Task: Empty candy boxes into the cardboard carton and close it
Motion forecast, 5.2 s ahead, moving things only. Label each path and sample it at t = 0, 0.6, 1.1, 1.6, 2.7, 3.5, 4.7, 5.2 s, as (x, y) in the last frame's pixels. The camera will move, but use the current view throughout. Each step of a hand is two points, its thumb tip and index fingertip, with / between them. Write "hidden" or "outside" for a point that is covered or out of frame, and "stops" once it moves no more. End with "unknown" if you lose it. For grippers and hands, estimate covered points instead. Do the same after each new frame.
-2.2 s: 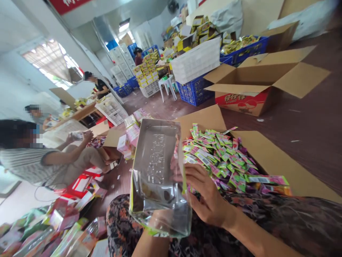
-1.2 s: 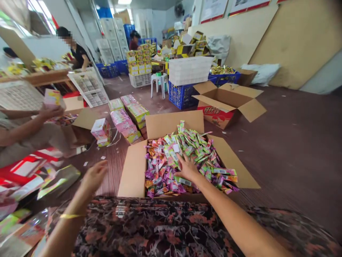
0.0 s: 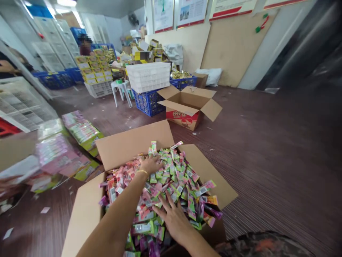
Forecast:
brown cardboard carton of candy: (152, 196) (152, 196) (152, 196) (152, 196) (152, 196) (152, 196) (168, 207) (162, 197)
pile of colorful candy packets: (158, 194) (157, 194) (158, 196) (154, 194) (154, 200) (151, 203) (142, 246) (142, 246)
left hand: (163, 161)/(160, 154) (141, 183)/(143, 170) (133, 193)/(132, 183) (165, 196)/(164, 182) (162, 224)/(165, 200) (153, 213)/(151, 193) (125, 240)/(128, 222) (143, 237)/(145, 214)
right hand: (168, 214)/(152, 206) (176, 168)/(173, 171) (176, 153)/(174, 154) (177, 161)/(176, 162) (185, 188)/(190, 177) (185, 205)/(180, 202) unknown

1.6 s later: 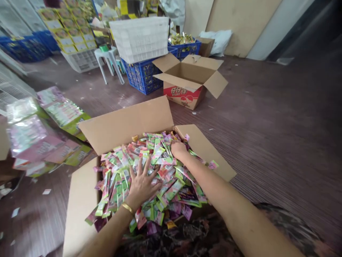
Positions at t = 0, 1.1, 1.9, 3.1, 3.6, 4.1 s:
brown cardboard carton of candy: (150, 178) (150, 178) (150, 178) (165, 192) (159, 180) (158, 180)
pile of colorful candy packets: (150, 180) (149, 188) (146, 192) outside outside (133, 202)
left hand: (162, 180)/(160, 166) (159, 206)/(162, 184) (149, 196)/(147, 177) (120, 229)/(124, 209) (141, 218)/(142, 197) (137, 224)/(135, 202)
right hand: (174, 144)/(173, 144) (182, 171)/(188, 159) (182, 186)/(177, 184) unknown

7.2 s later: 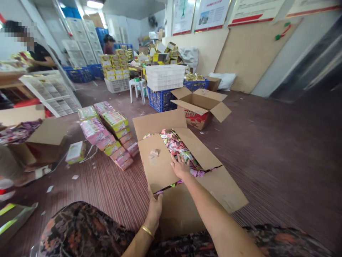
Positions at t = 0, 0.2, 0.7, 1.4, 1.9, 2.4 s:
brown cardboard carton of candy: (182, 166) (179, 165) (179, 163) (175, 154) (178, 151) (178, 154)
left hand: (162, 191)/(154, 183) (164, 193)/(155, 182) (163, 191)/(156, 182) (161, 172)/(159, 171) (191, 157)/(195, 154) (174, 138)/(173, 137)
right hand: (172, 163)/(172, 154) (173, 162)/(173, 152) (230, 187)/(230, 186) (202, 171)/(210, 160) (196, 178)/(205, 166) (196, 172)/(207, 163)

